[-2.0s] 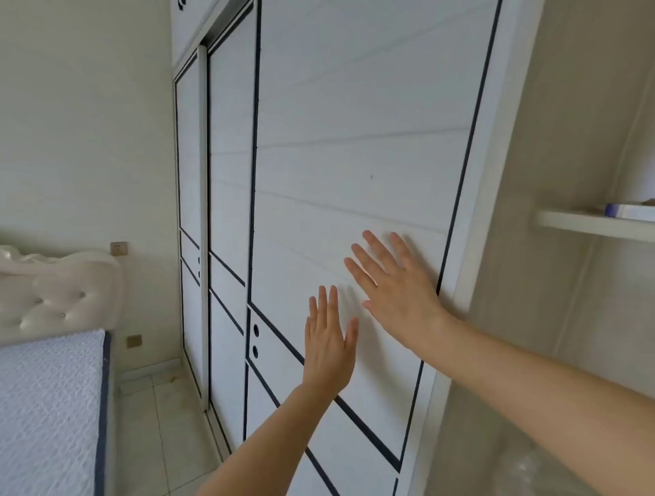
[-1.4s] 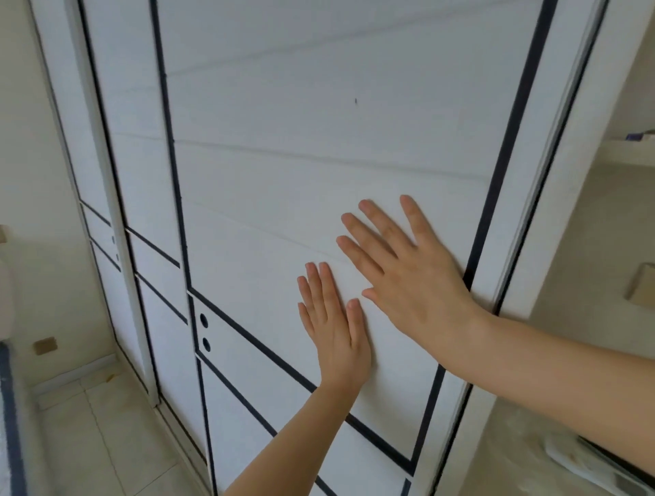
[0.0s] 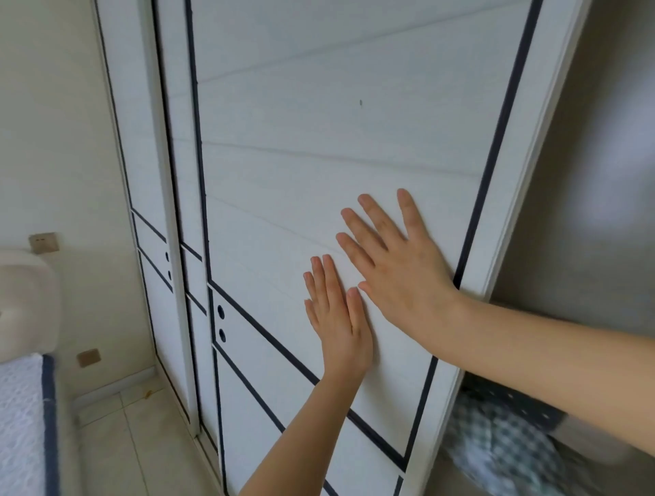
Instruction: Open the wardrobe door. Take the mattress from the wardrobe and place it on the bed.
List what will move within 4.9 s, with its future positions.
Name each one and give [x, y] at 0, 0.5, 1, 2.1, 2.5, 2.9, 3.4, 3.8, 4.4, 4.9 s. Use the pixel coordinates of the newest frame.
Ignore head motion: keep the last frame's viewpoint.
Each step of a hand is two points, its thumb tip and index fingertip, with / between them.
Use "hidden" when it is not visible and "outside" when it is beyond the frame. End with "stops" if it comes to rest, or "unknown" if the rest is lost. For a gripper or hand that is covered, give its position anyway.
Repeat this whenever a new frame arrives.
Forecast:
white sliding wardrobe door with black trim: [327, 235] [274, 218] [243, 204] [230, 208] stops
grey cushion mattress with blue quilted panel: [563, 419] [563, 419] [563, 419] [563, 419] [563, 419] [563, 419] [563, 419] [442, 289] [432, 251] [453, 240]
left hand: [345, 287]/[322, 258] [288, 251]/[270, 231] [254, 234]/[240, 216] [238, 226]/[232, 212] [257, 251]/[263, 234] [357, 307]/[362, 295] [390, 325]/[359, 318] [402, 305]/[381, 322] [419, 258]/[397, 240] [395, 281]/[410, 300]
right hand: [354, 279]/[335, 221] [293, 244]/[273, 197] [256, 226]/[238, 186] [232, 215]/[231, 192] [299, 233]/[302, 234] [408, 299]/[416, 300] [417, 357]/[431, 315] [440, 361]/[436, 318] [486, 281]/[478, 255] [562, 218]/[548, 226]

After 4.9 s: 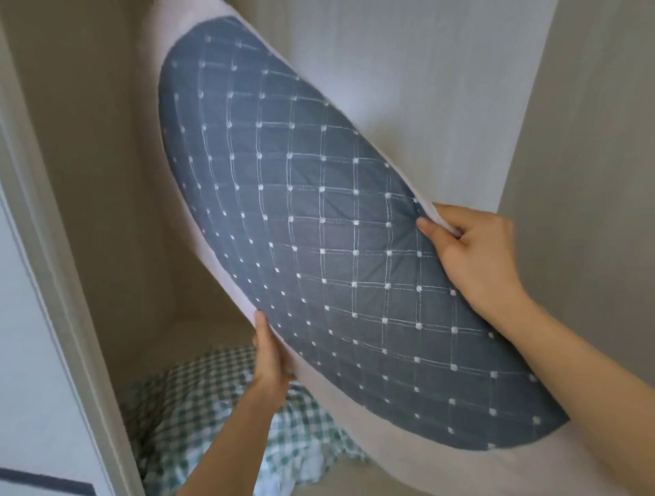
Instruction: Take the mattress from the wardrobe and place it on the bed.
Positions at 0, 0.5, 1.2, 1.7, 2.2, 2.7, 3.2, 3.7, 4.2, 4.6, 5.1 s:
grey cushion mattress with blue quilted panel: [343, 266] [404, 299] [589, 471] hidden hidden hidden hidden hidden hidden hidden hidden
left hand: [262, 310]/[279, 320] [270, 331]/[251, 328] outside unknown
right hand: [424, 218]/[414, 228] [430, 289]/[449, 242] [467, 407]/[463, 354] outside unknown

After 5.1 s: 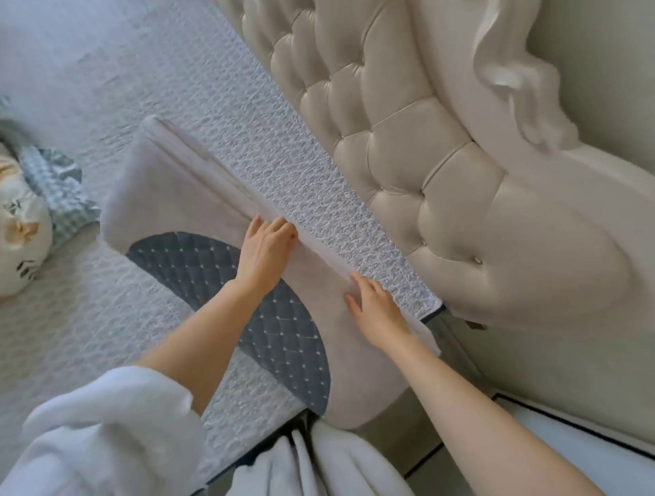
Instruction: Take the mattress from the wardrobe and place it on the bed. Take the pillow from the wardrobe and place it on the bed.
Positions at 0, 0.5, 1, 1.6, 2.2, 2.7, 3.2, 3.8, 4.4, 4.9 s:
grey cushion mattress with blue quilted panel: [261, 281] [283, 278] [288, 281] [303, 219] [300, 213] [298, 208] [298, 208] [298, 208] hidden hidden
left hand: [287, 233]/[288, 238] [274, 312]/[256, 293] [253, 305]/[231, 326] [265, 236]/[242, 239] [297, 257]/[269, 271] [286, 286]/[277, 281] [236, 334]/[237, 326] outside outside unknown
right hand: [347, 294]/[355, 272] [358, 288]/[365, 270] [329, 259]/[352, 236] [336, 201]/[356, 181] [344, 218]/[354, 193] [344, 240]/[347, 216] [276, 303]/[268, 282] outside outside unknown

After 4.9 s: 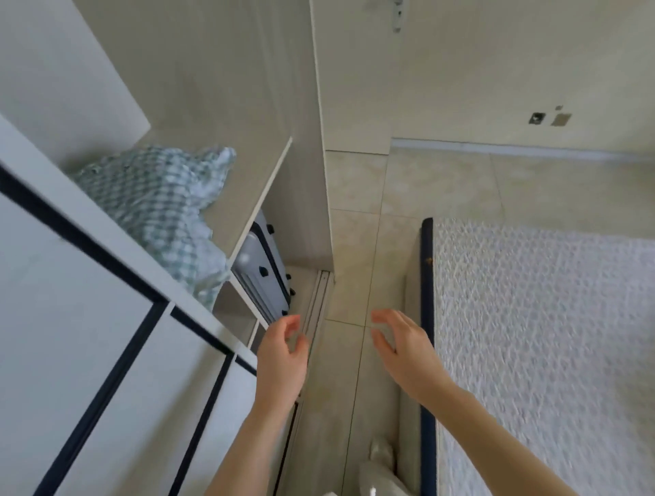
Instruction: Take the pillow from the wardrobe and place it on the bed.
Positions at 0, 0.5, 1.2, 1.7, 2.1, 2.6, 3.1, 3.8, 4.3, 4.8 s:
floral and green gingham ruffled pillow: [159, 210] [159, 210] [159, 210] [159, 210] [137, 161] [141, 11] [151, 40] [208, 130] [218, 138] [254, 136]
left hand: [302, 336]/[303, 318] [250, 247]/[240, 233] [198, 242]/[156, 224] [180, 252]/[150, 237] [162, 241]/[159, 229] [87, 98]/[92, 103] [124, 130]/[91, 121] [189, 208]/[156, 214] [204, 220]/[168, 239] [236, 202]/[226, 248]
right hand: [373, 330]/[369, 313] [300, 224]/[295, 216] [190, 205]/[158, 188] [186, 207]/[146, 198] [197, 202]/[160, 195] [124, 83]/[91, 75] [99, 104]/[74, 97] [168, 174]/[155, 180] [174, 176]/[158, 174] [186, 174]/[169, 171]

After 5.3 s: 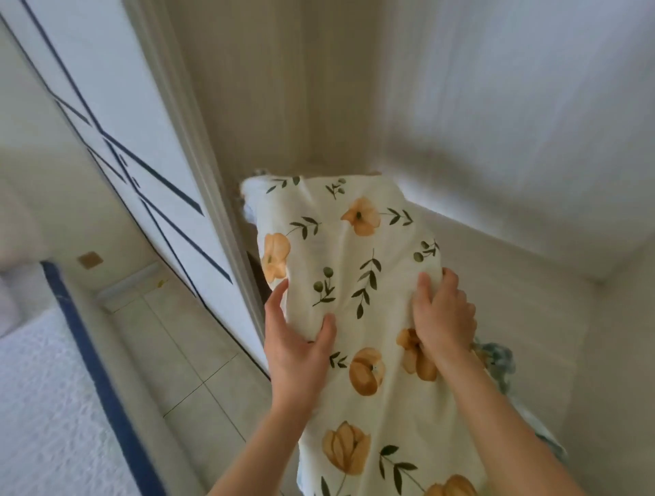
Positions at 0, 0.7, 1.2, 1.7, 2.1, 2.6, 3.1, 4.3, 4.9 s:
floral and green gingham ruffled pillow: [363, 343] [143, 332] [4, 358] outside [19, 370] [32, 329] [5, 325] outside outside
left hand: [335, 315]/[287, 282] outside outside outside outside outside outside outside outside
right hand: [425, 273]/[448, 271] [218, 298]/[240, 265] [35, 305]/[50, 274] outside outside outside outside outside outside

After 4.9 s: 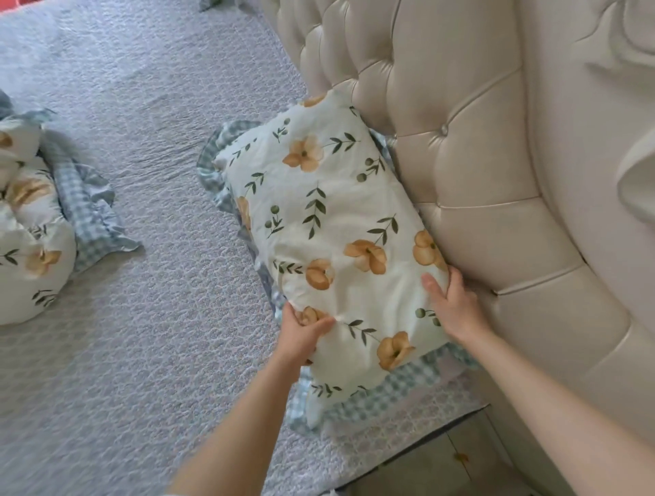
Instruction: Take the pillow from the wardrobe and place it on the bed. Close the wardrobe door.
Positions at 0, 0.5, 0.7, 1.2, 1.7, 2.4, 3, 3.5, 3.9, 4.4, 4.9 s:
floral and green gingham ruffled pillow: [333, 251] [328, 253] [328, 249] [348, 229] [348, 229] hidden hidden hidden hidden hidden hidden
left hand: [332, 320]/[303, 304] [333, 336]/[293, 309] [318, 355]/[303, 327] [237, 467]/[240, 442] outside unknown
right hand: [424, 276]/[441, 269] [433, 297]/[451, 293] [427, 322]/[442, 301] [299, 426]/[293, 379] outside unknown

